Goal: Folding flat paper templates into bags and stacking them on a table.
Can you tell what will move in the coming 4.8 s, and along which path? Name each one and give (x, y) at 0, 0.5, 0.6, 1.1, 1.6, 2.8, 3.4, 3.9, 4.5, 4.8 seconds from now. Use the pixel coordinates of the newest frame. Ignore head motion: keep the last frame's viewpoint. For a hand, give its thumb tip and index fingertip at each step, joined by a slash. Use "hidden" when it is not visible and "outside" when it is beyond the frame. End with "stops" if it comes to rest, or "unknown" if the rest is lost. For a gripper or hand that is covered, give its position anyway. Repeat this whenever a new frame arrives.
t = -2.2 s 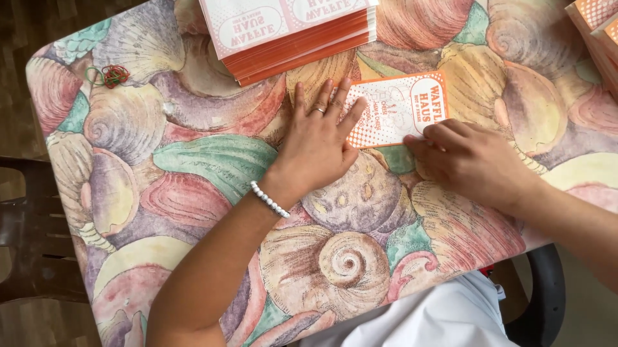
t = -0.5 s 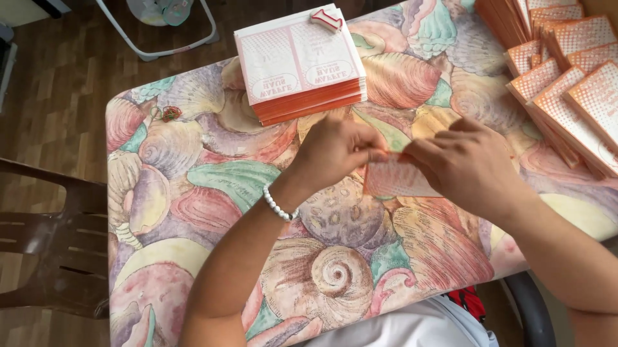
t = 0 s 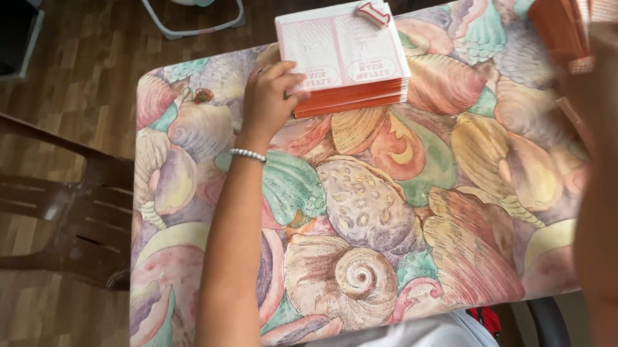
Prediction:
orange and white Waffle Haus paper template sheets: (342, 48) (341, 44) (342, 46) (341, 47) (338, 49) (341, 45) (345, 30) (336, 52) (397, 88) (411, 121)
red and white binder clip: (373, 14) (373, 14) (373, 14) (373, 14) (373, 14) (384, 12) (380, 15) (377, 17) (405, 36) (405, 36)
left hand: (310, 95)/(304, 73) (307, 80)/(297, 64) (308, 82)/(291, 53) (306, 77)/(301, 82) (309, 78)/(290, 68) (311, 74)/(293, 68) (296, 68)/(294, 62) (273, 54)/(272, 42) (360, 117)/(377, 98) (335, 167)/(328, 118)

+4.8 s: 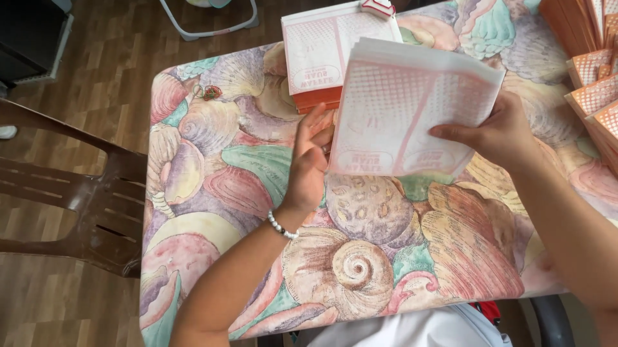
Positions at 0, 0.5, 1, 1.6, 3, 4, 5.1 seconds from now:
orange and white Waffle Haus paper template sheets: (410, 111) (402, 122) (403, 119) (400, 121) (391, 129) (405, 214) (406, 218)
left hand: (332, 152)/(328, 107) (344, 135)/(344, 125) (339, 135)/(340, 124) (332, 133)/(337, 139) (334, 142)/(340, 146) (344, 177)/(345, 174) (348, 182)/(348, 184)
right hand: (438, 132)/(455, 116) (437, 142)/(462, 83) (437, 135)/(455, 95) (435, 134)/(457, 94) (376, 96)/(393, 98) (378, 171)/(372, 165) (387, 180)/(387, 180)

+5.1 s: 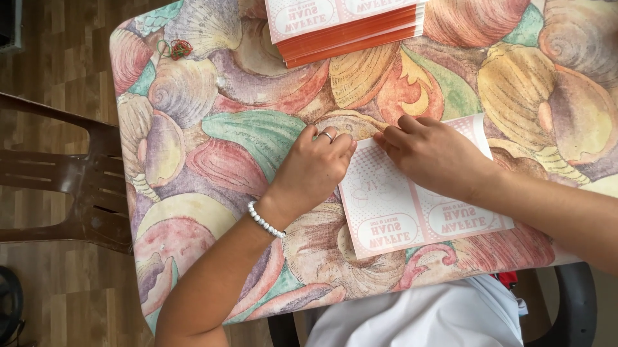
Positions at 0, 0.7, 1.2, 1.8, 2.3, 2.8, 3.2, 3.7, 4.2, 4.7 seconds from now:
left hand: (348, 150)/(347, 152) (335, 151)/(333, 155) (353, 166)/(363, 142) (350, 166)/(362, 145) (355, 171)/(374, 140) (362, 164)/(386, 134) (376, 164)/(394, 134) (386, 158)/(414, 127) (387, 158)/(412, 130) (349, 175)/(366, 145)
right hand: (394, 145)/(393, 145) (396, 151)/(377, 142) (398, 144)/(403, 148) (428, 137)/(433, 139) (441, 139)/(440, 139) (430, 142)/(434, 140) (451, 132)/(454, 133) (460, 136)/(440, 124) (496, 115)/(477, 116) (460, 133)/(456, 136)

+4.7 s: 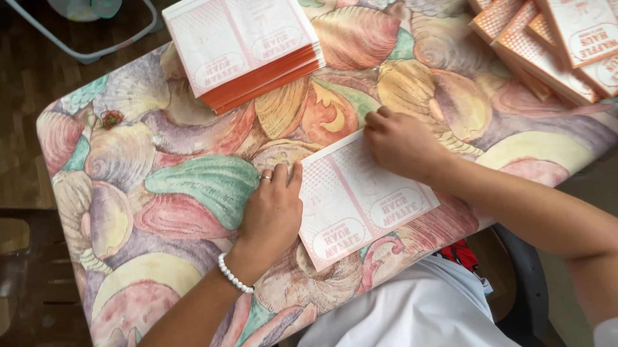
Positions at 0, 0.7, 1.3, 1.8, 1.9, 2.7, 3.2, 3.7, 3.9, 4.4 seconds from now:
orange and white Waffle Haus paper template sheets: (352, 193) (351, 190) (369, 161) (339, 117) (343, 117) (339, 196) stops
left hand: (291, 198)/(299, 168) (339, 176)/(318, 151) (344, 140)/(328, 140) (300, 131)/(304, 122) (301, 132)/(305, 124) (260, 175)/(254, 162) (283, 190)/(269, 166) (285, 190)/(263, 156) (284, 190)/(270, 159) (285, 190)/(269, 159)
right hand: (377, 140)/(375, 143) (382, 135)/(387, 137) (458, 36)/(437, 38) (395, 44)/outside (319, 86)/(334, 27) (274, 142)/(273, 141) (278, 154)/(274, 150) (280, 158)/(279, 157) (288, 160)/(288, 160) (296, 160)/(299, 163)

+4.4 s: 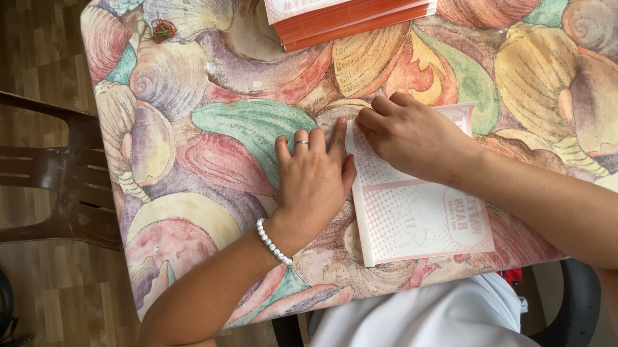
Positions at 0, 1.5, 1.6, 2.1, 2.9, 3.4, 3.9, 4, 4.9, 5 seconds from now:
left hand: (352, 159)/(342, 119) (352, 159)/(367, 119) (353, 158)/(368, 119) (361, 154)/(379, 116) (367, 144)/(388, 113) (368, 141)/(395, 112) (370, 139)/(398, 116) (369, 138)/(398, 115) (352, 141)/(366, 124) (355, 140)/(367, 122)
right hand: (374, 128)/(375, 131) (455, 124)/(431, 116) (456, 123)/(424, 111) (459, 115)/(458, 117) (458, 118)/(428, 110) (457, 121)/(433, 108) (462, 118)/(433, 109) (463, 115)/(442, 111) (453, 122)/(452, 123) (422, 127)/(417, 127)

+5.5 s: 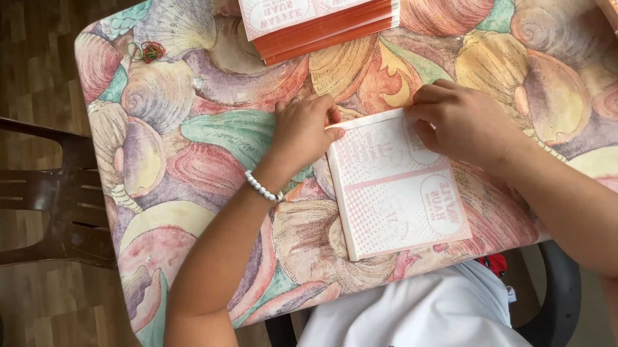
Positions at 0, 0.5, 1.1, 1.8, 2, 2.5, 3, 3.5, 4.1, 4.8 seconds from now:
orange and white Waffle Haus paper template sheets: (396, 179) (399, 112) (410, 128) (403, 134) (364, 132) (410, 106) (400, 113) (354, 139) (352, 142) (378, 135)
left hand: (345, 133)/(336, 126) (337, 92)/(326, 78) (341, 107)/(344, 98) (353, 106)/(313, 47) (375, 139)/(318, 53) (348, 120)/(347, 97) (343, 116)/(348, 94) (330, 119)/(345, 112) (323, 102)/(326, 103) (341, 116)/(343, 96)
right hand: (420, 117)/(409, 117) (429, 104)/(428, 86) (450, 103)/(446, 86) (430, 165)/(438, 29) (371, 135)/(366, 70) (399, 117)/(412, 104) (391, 123)/(401, 102) (384, 168)/(393, 145) (398, 167)/(409, 115) (426, 101)/(430, 93)

